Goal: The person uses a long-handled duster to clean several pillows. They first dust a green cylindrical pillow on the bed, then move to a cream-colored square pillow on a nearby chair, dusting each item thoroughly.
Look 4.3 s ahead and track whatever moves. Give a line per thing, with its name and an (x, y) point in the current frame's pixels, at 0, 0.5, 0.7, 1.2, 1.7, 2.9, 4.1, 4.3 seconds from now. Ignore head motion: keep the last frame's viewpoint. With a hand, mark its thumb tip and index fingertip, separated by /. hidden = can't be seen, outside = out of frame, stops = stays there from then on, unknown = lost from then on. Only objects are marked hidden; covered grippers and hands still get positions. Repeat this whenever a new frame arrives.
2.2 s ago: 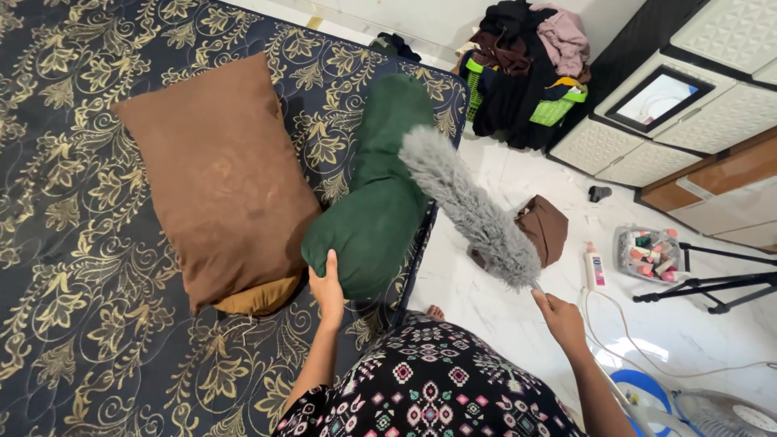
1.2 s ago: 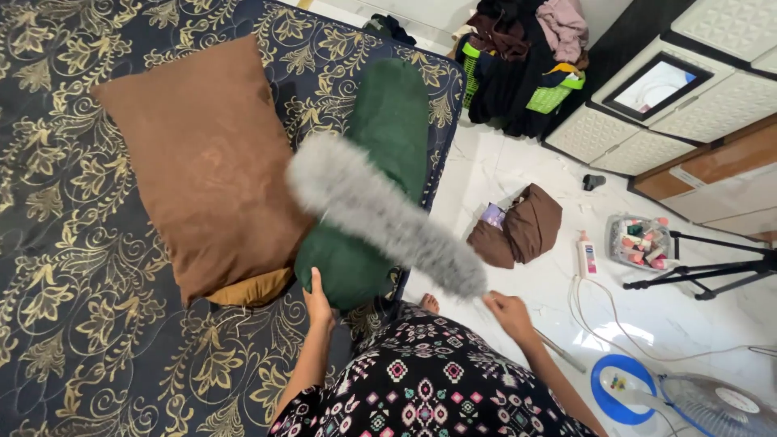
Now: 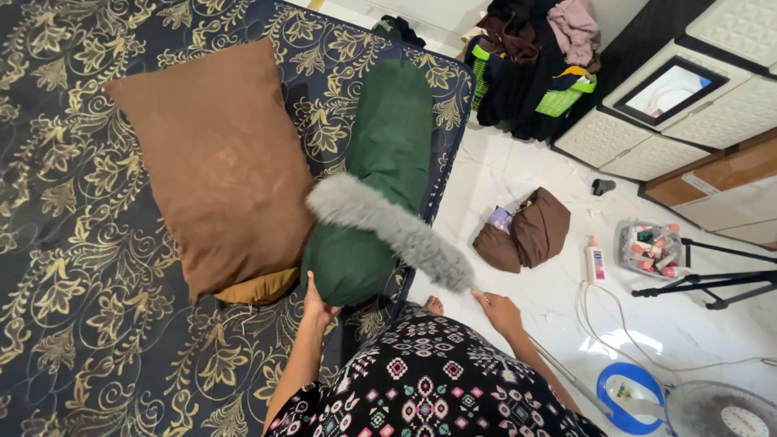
grey fluffy long-handled duster: (401, 233) (486, 190) (473, 192) (447, 188) (386, 259) (406, 210) (480, 167) (398, 212)
left hand: (310, 267)/(330, 280) (347, 272)/(323, 260) (381, 280)/(341, 247) (357, 260)/(347, 248) (344, 269)/(336, 269) (349, 264)/(339, 261) (361, 272)/(328, 258) (361, 271)/(329, 259)
right hand: (471, 290)/(476, 299) (522, 279)/(520, 294) (517, 279)/(516, 296) (506, 281)/(507, 300) (470, 294)/(482, 300) (472, 268)/(482, 280) (510, 260)/(512, 272) (477, 285)/(481, 285)

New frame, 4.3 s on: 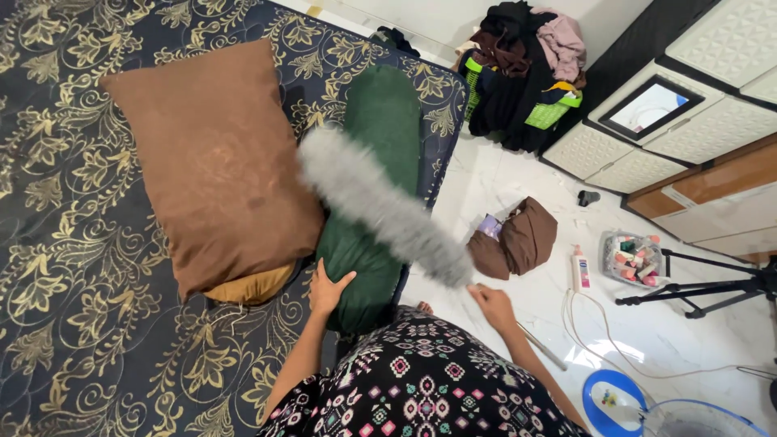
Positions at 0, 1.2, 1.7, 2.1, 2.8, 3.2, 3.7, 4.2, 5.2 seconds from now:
grey fluffy long-handled duster: (391, 214) (375, 258) (401, 236) (486, 164) (440, 200) (521, 162) (509, 174) (545, 135) (473, 173)
green cylindrical pillow: (374, 197) (376, 194) (373, 195) (373, 197) (372, 198) (377, 201) (390, 199) (357, 221) (357, 228)
left hand: (354, 272)/(321, 259) (355, 275)/(324, 265) (357, 273)/(323, 260) (356, 274)/(321, 260) (357, 275)/(319, 258) (362, 205)/(337, 195) (381, 200)/(373, 190) (357, 239)/(347, 222) (360, 247)/(350, 225)
right hand: (468, 286)/(471, 287) (466, 298)/(474, 301) (471, 281)/(481, 293) (508, 255)/(508, 273) (486, 264)/(495, 280) (527, 269)/(519, 280) (526, 284)/(517, 303) (525, 258)/(517, 274) (500, 243)/(500, 256)

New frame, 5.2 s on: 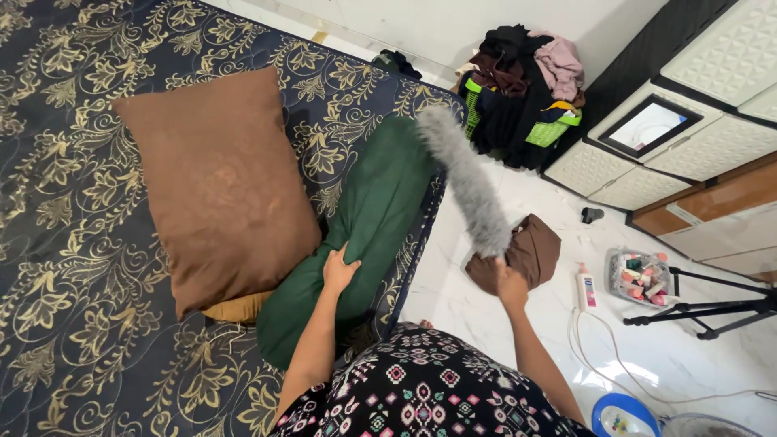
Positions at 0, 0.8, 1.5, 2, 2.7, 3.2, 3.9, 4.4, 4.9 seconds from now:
grey fluffy long-handled duster: (471, 188) (364, 241) (407, 202) (469, 156) (529, 149) (447, 178) (428, 224) (526, 155) (388, 239)
green cylindrical pillow: (357, 243) (355, 238) (359, 238) (360, 233) (358, 236) (373, 247) (380, 244) stops
left hand: (360, 261)/(350, 240) (360, 261)/(348, 248) (362, 259)/(348, 240) (383, 246)/(358, 219) (372, 241)/(369, 226) (373, 236)/(369, 239) (374, 240)/(372, 234) (373, 236)/(368, 234) (368, 237)/(365, 238)
right hand: (499, 258)/(500, 271) (447, 298)/(448, 294) (478, 254)/(477, 260) (516, 232)/(515, 240) (541, 255)/(537, 247) (502, 270)/(500, 260) (510, 280)/(510, 275) (546, 237)/(552, 235) (485, 292)/(485, 281)

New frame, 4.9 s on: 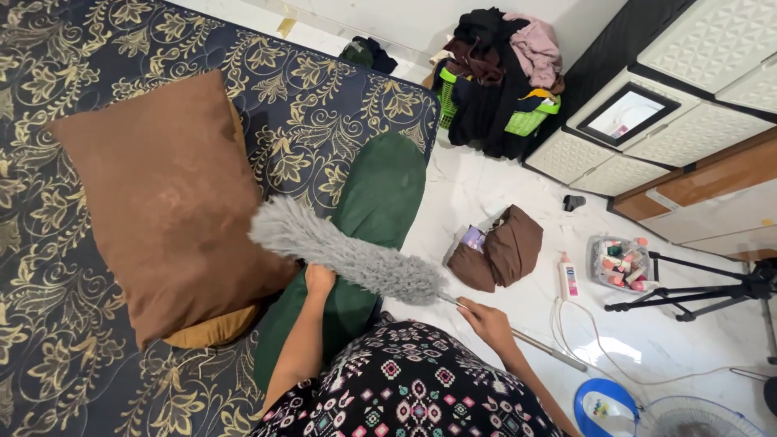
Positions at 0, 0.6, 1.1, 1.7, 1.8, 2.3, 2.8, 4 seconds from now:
grey fluffy long-handled duster: (356, 259) (462, 181) (373, 246) (515, 182) (521, 178) (466, 189) (413, 182) (395, 215)
green cylindrical pillow: (347, 257) (350, 258) (349, 258) (350, 256) (351, 256) (345, 251) (329, 262) (330, 262)
left hand: (337, 255)/(334, 255) (337, 254)/(332, 254) (336, 255)/(333, 259) (345, 254)/(335, 229) (381, 265)/(363, 237) (354, 255)/(351, 227) (342, 265)/(301, 240) (328, 256)/(313, 241)
right hand: (457, 310)/(458, 298) (507, 264)/(511, 265) (471, 306)/(473, 296) (528, 271)/(533, 270) (526, 276)/(529, 276) (502, 288)/(504, 282) (473, 277)/(475, 270) (475, 269)/(484, 270)

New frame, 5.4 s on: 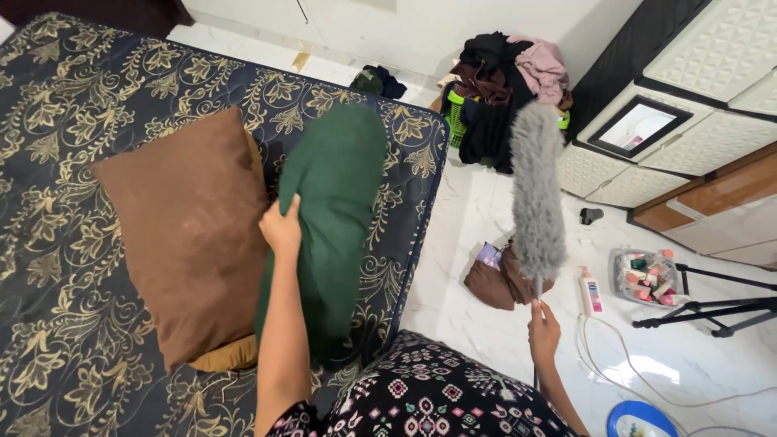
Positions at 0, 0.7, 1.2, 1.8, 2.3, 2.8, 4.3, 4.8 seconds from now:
grey fluffy long-handled duster: (538, 200) (410, 199) (296, 199) (180, 394) outside outside (209, 367) (222, 389)
green cylindrical pillow: (323, 231) (320, 212) (324, 223) stops
left hand: (295, 194)/(295, 202) (341, 262)/(336, 243) (328, 333)/(329, 317) outside outside outside outside outside
right hand: (535, 301)/(530, 304) (462, 289)/(463, 286) (402, 255)/(398, 256) (335, 323)/(335, 327) outside outside (359, 307)/(368, 313) (366, 315)/(376, 318)

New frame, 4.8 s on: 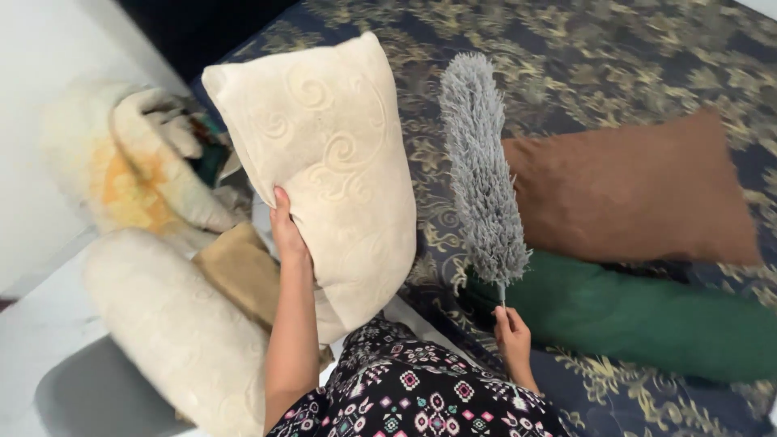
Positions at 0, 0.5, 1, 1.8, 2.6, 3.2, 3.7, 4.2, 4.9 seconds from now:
grey fluffy long-handled duster: (484, 180) (251, 210) (344, 168) (228, 183) (227, 285) (191, 268) outside (227, 286) (199, 319)
cream embossed square pillow: (330, 176) (234, 203) (202, 215) (160, 341) (213, 343) outside (171, 396) (178, 426) (176, 424)
left hand: (276, 192)/(286, 180) (198, 229)/(210, 210) (152, 253)/(163, 239) (35, 336)/(31, 352) (288, 390)/(298, 391) outside outside outside outside
right hand: (500, 309)/(492, 317) (388, 275)/(398, 283) (417, 246)/(427, 262) (361, 246)/(370, 260) (335, 290)/(353, 294) (336, 274)/(336, 279) (323, 338)/(299, 345) (348, 276)/(331, 270) (352, 312)/(331, 304)

